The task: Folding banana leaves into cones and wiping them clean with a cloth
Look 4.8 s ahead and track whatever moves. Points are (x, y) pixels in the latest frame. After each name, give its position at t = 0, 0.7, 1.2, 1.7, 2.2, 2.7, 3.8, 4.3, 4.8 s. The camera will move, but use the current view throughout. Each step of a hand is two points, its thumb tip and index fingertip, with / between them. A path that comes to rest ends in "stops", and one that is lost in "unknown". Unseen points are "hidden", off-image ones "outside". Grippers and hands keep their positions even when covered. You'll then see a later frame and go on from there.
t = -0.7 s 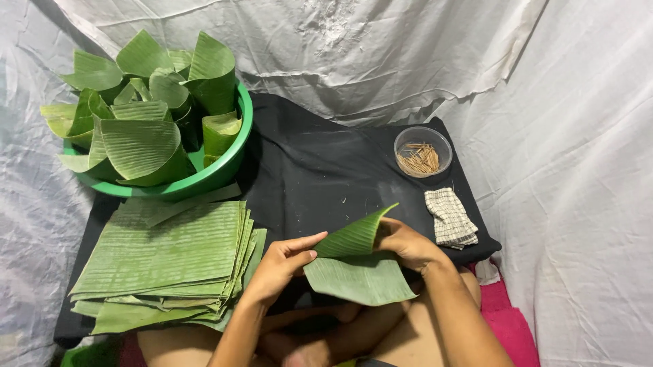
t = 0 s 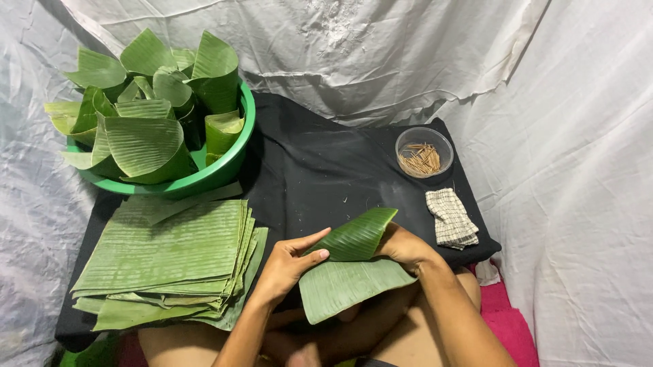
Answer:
green banana leaf piece: (353, 265) (358, 256) (356, 217) (366, 224) (347, 240) (337, 233) (331, 229) (343, 224) (394, 194)
left hand: (327, 258)/(329, 231) (319, 258)/(328, 246) (322, 249)/(326, 234) (344, 271)/(352, 259) (328, 219)/(326, 228) (326, 213)/(326, 227) (339, 240)/(327, 231) (352, 242)/(337, 224) (401, 213)/(385, 194)
right hand: (371, 241)/(356, 228) (374, 232)/(359, 229) (377, 222)/(362, 223) (358, 231)/(353, 226) (339, 256)/(336, 241) (330, 254)/(334, 229) (344, 253)/(343, 229) (356, 245)/(360, 221) (407, 219)/(413, 195)

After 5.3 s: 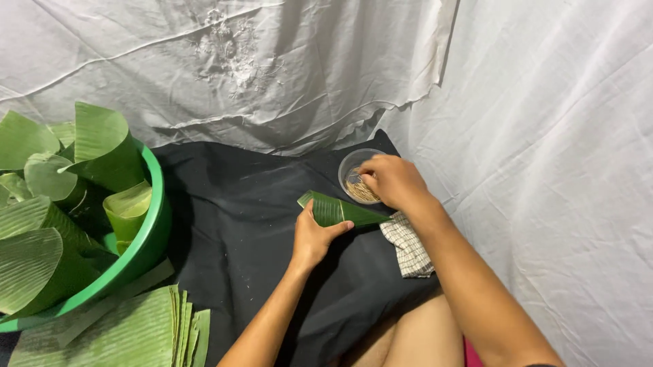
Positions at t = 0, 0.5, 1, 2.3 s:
green banana leaf piece: (341, 212) (337, 211) (337, 211) (273, 273)
small wooden toothpick: hidden hidden (370, 169) (303, 289)
left hand: (355, 228)/(334, 212) (354, 228)/(334, 213) (354, 226)/(333, 213) (297, 288)/(282, 272)
right hand: (366, 179)/(364, 178) (354, 178)/(357, 175) (368, 179)/(361, 163) (310, 284)/(307, 282)

